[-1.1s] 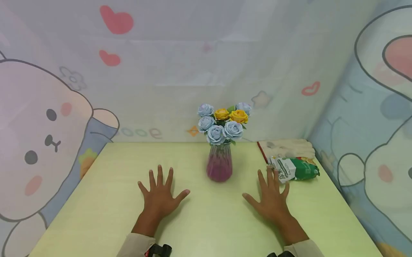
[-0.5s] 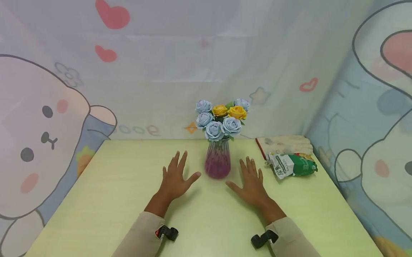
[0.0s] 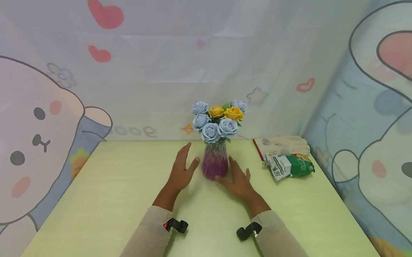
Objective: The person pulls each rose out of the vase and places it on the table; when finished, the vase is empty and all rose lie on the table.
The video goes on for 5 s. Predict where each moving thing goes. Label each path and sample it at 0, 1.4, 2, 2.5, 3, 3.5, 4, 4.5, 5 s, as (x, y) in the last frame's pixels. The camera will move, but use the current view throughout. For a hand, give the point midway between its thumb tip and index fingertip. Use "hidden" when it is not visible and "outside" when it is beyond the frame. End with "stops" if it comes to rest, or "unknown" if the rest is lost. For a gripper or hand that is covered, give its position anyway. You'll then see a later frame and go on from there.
light blue rose: (201, 121) (201, 121) (201, 121) (202, 123) (196, 117) (188, 109) (179, 106) (170, 107) (170, 108)
left hand: (194, 149) (201, 132) (199, 133) (204, 132) (197, 124) (195, 119) (195, 120) (191, 121) (200, 127)

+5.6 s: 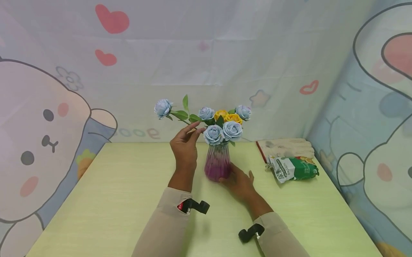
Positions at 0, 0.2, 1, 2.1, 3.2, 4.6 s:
light blue rose: (164, 109) (156, 109) (127, 128) (173, 138) (191, 152) (199, 152)
left hand: (199, 126) (195, 124) (169, 127) (188, 159) (198, 172) (199, 168)

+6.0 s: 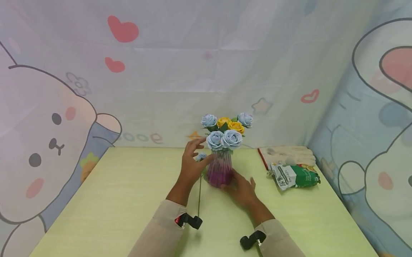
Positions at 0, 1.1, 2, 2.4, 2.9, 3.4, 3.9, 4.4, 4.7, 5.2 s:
light blue rose: (216, 141) (214, 137) (197, 127) (195, 124) (198, 121) (195, 123) (193, 120) (192, 118) (188, 117) (177, 113)
left hand: (210, 145) (215, 141) (200, 130) (197, 127) (200, 128) (205, 135) (208, 136) (210, 136) (209, 135) (205, 132)

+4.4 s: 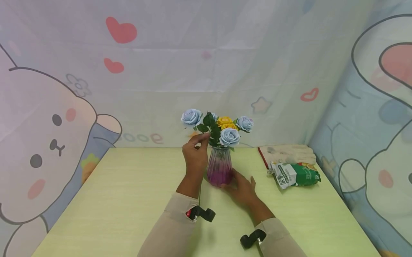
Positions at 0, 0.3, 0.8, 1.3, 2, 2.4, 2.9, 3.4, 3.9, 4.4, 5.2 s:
light blue rose: (191, 118) (187, 116) (175, 113) (160, 115) (137, 129) (129, 135) (158, 134) (178, 146) (183, 152) (189, 155) (188, 157)
left hand: (208, 135) (207, 135) (203, 131) (195, 129) (178, 131) (169, 135) (179, 147) (188, 167) (190, 171) (191, 171) (189, 167)

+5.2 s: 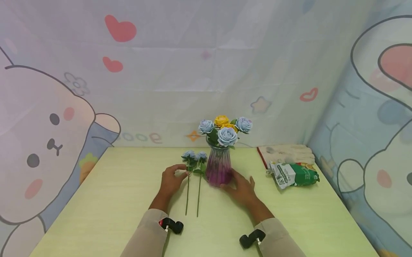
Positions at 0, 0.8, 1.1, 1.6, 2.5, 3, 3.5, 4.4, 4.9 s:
light blue rose: (227, 137) (227, 137) (227, 137) (227, 137) (224, 135) (200, 125) (192, 124) (186, 118) (186, 119)
left hand: (188, 167) (202, 152) (211, 149) (220, 147) (218, 143) (203, 131) (198, 128) (202, 133) (207, 137)

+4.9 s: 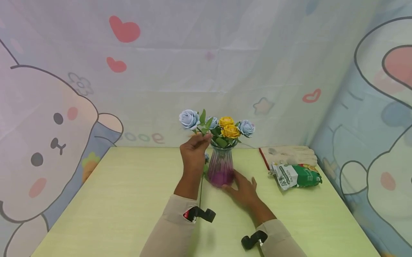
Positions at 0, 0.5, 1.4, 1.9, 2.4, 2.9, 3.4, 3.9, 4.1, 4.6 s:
light blue rose: (189, 119) (178, 120) (150, 125) (140, 135) (133, 143) (147, 142) (167, 144) (170, 148) (174, 152) (176, 157)
left hand: (209, 137) (205, 134) (188, 131) (179, 134) (170, 138) (170, 147) (178, 162) (180, 167) (181, 169) (182, 170)

